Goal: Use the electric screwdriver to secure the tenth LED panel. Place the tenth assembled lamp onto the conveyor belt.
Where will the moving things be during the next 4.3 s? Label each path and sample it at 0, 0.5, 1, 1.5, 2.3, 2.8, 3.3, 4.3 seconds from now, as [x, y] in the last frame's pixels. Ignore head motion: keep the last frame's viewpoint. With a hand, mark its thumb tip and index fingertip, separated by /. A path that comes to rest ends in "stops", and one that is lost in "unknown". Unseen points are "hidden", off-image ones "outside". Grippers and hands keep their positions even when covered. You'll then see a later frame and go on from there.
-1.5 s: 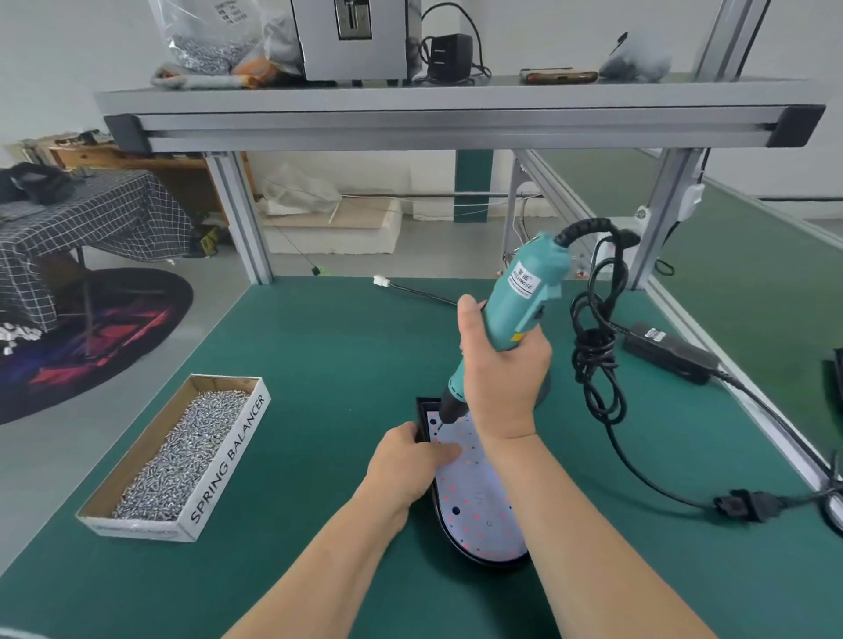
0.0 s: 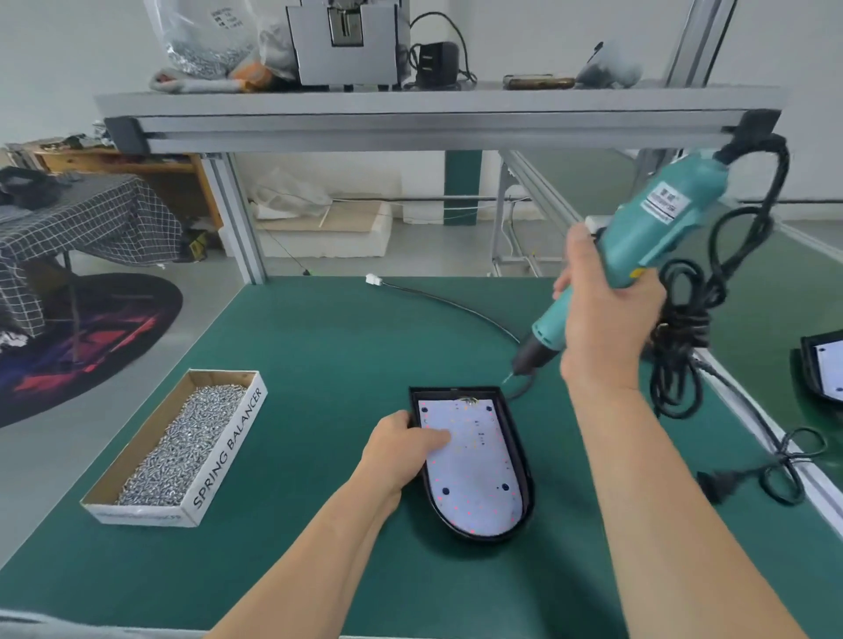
teal electric screwdriver: [628, 250] [741, 403] [727, 417] stops
black lamp with white LED panel: [472, 464] [469, 458] [466, 440] [459, 429] [464, 434] [565, 416] hidden hidden
left hand: [450, 438]/[443, 431] [442, 431]/[438, 431] [419, 414]/[406, 441] [407, 402]/[399, 432] [414, 392]/[403, 437] [407, 402]/[427, 420] unknown
right hand: [571, 226]/[576, 252] [719, 382]/[768, 402] [553, 342]/[557, 326] [525, 353]/[524, 355] [507, 470]/[515, 459] [620, 461]/[621, 428] unknown

